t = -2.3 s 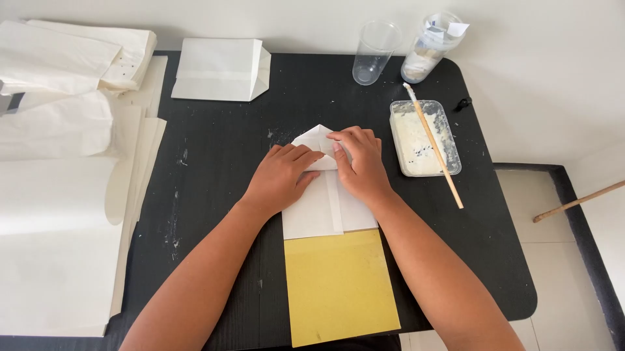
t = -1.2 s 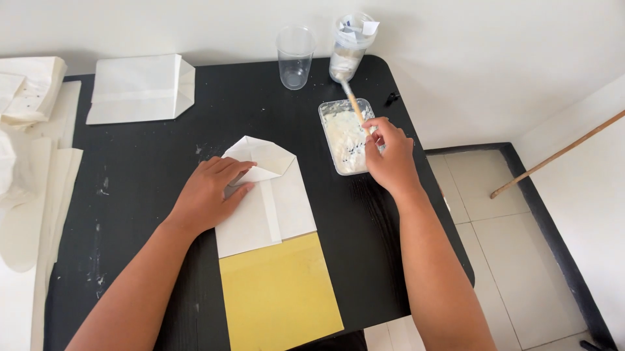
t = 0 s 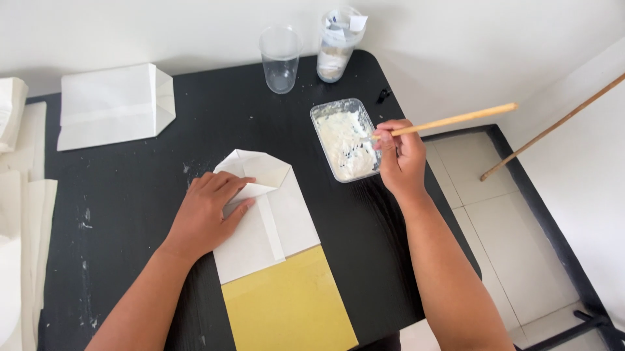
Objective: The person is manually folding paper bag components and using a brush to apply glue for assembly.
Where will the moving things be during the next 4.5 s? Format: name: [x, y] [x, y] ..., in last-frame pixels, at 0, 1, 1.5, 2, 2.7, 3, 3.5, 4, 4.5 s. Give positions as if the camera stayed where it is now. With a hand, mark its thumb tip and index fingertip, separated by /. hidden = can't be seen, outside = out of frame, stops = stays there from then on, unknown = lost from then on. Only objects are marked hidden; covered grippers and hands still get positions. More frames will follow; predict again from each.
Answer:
long wooden glue brush: [436, 124] [420, 116] [425, 114] [424, 114] [426, 118] [429, 112] [433, 117] [422, 122] [433, 121]
right hand: [386, 131]/[379, 128] [384, 129]/[375, 126] [375, 134]/[367, 131] [374, 135]/[369, 136] [373, 134]/[367, 137] [378, 132]/[372, 135] [375, 130]/[372, 133] [369, 134]/[365, 136] [371, 129]/[372, 137]

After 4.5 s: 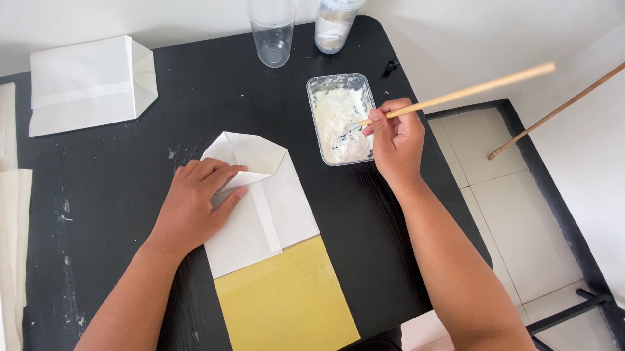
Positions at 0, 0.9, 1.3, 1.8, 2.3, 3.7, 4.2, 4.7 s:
long wooden glue brush: [448, 98] [448, 109] [400, 168] [412, 156] [334, 142] [313, 130] [305, 125] [308, 120]
white paper bag with pointed flaps: [259, 202] [259, 202] [257, 201] [256, 199] [252, 193] stops
left hand: [243, 189]/[243, 170] [238, 188]/[241, 173] [238, 183]/[221, 158] [241, 193]/[249, 185] [233, 187]/[236, 181] [255, 194]/[190, 145] stops
right hand: [376, 108]/[377, 116] [385, 107]/[388, 107] [333, 144]/[332, 137] [370, 126]/[359, 115] [279, 123]/[271, 113] [248, 158]/[255, 155] [242, 165]/[246, 160] [249, 163]/[252, 159]

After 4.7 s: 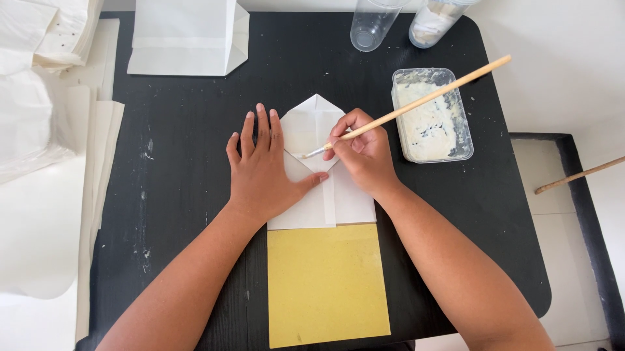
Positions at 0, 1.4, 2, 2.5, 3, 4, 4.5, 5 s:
long wooden glue brush: [404, 109] [407, 106] [405, 109] [413, 99] [423, 101] [424, 115] [411, 123] [408, 131]
right hand: [331, 141]/[335, 137] [332, 142]/[338, 139] [331, 140]/[335, 139] [339, 145]/[344, 145] [346, 138]/[352, 139] [338, 150]/[344, 151] [333, 143]/[336, 142] [325, 151]/[331, 152]

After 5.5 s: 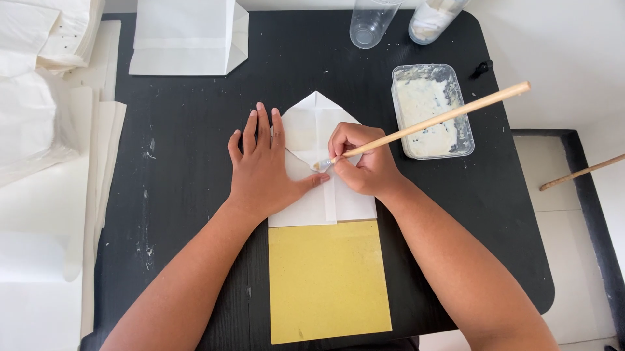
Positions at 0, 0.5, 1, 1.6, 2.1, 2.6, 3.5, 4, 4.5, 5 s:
long wooden glue brush: [421, 126] [403, 124] [417, 101] [403, 91] [402, 91] [408, 82] [402, 79] [406, 81] [421, 77] [400, 79]
right hand: [337, 155]/[342, 159] [324, 146]/[327, 144] [341, 139]/[345, 140] [355, 120]/[355, 114] [348, 131]/[346, 125] [348, 125]/[347, 119] [340, 124]/[342, 118] [347, 134]/[345, 116] [360, 120]/[361, 108] [343, 121]/[345, 118]

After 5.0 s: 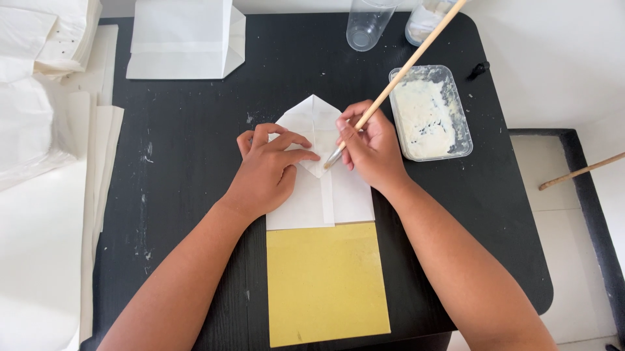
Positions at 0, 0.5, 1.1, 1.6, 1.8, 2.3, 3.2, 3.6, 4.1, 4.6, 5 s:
long wooden glue brush: [396, 80] [403, 84] [415, 85] [396, 83] [391, 82] [421, 69] [406, 115] [410, 98] [393, 85] [414, 91] [419, 88]
left hand: [286, 164]/[314, 160] [285, 164]/[315, 160] [285, 167]/[314, 159] [284, 163]/[314, 159] [284, 162]/[313, 159] [286, 162]/[314, 158] [268, 149]/[297, 147] [284, 161]/[311, 152] [283, 165]/[312, 159] stops
right hand: [341, 123]/[343, 120] [351, 127]/[352, 114] [356, 123]/[357, 110] [339, 130]/[345, 118] [335, 129]/[342, 121] [358, 110]/[363, 102] [332, 147]/[330, 131] [351, 127]/[352, 112] [339, 124]/[344, 120] [353, 132]/[356, 114] [356, 126]/[356, 114]

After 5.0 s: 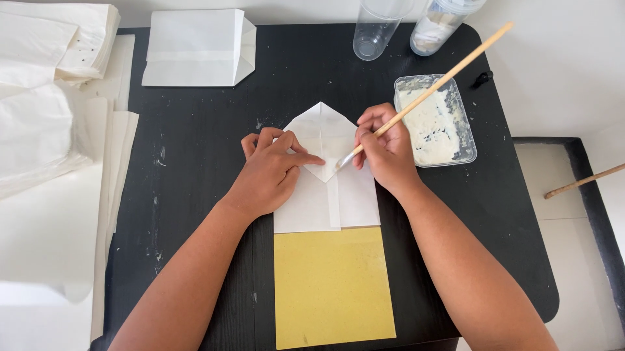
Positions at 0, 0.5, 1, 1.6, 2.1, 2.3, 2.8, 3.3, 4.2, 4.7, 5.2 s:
long wooden glue brush: [423, 98] [443, 88] [396, 170] [447, 123] [435, 132] [432, 128] [433, 133] stops
left hand: [289, 168]/[317, 164] [288, 168]/[316, 165] [293, 164]/[317, 151] [291, 159]/[315, 144] [302, 163]/[315, 148] [311, 174]/[319, 149] [297, 174]/[313, 147] [310, 160]/[314, 145] [303, 164]/[302, 161] [305, 166]/[304, 152] [300, 161]/[293, 166]
right hand: [362, 134]/[362, 122] [375, 122]/[372, 118] [355, 129]/[347, 122] [441, 105]/[423, 100] [422, 119]/[420, 108] [431, 104]/[421, 100] [344, 169]/[328, 150] [335, 156]/[327, 140] [340, 160]/[347, 160] [330, 165]/[323, 144] [327, 162]/[320, 142]

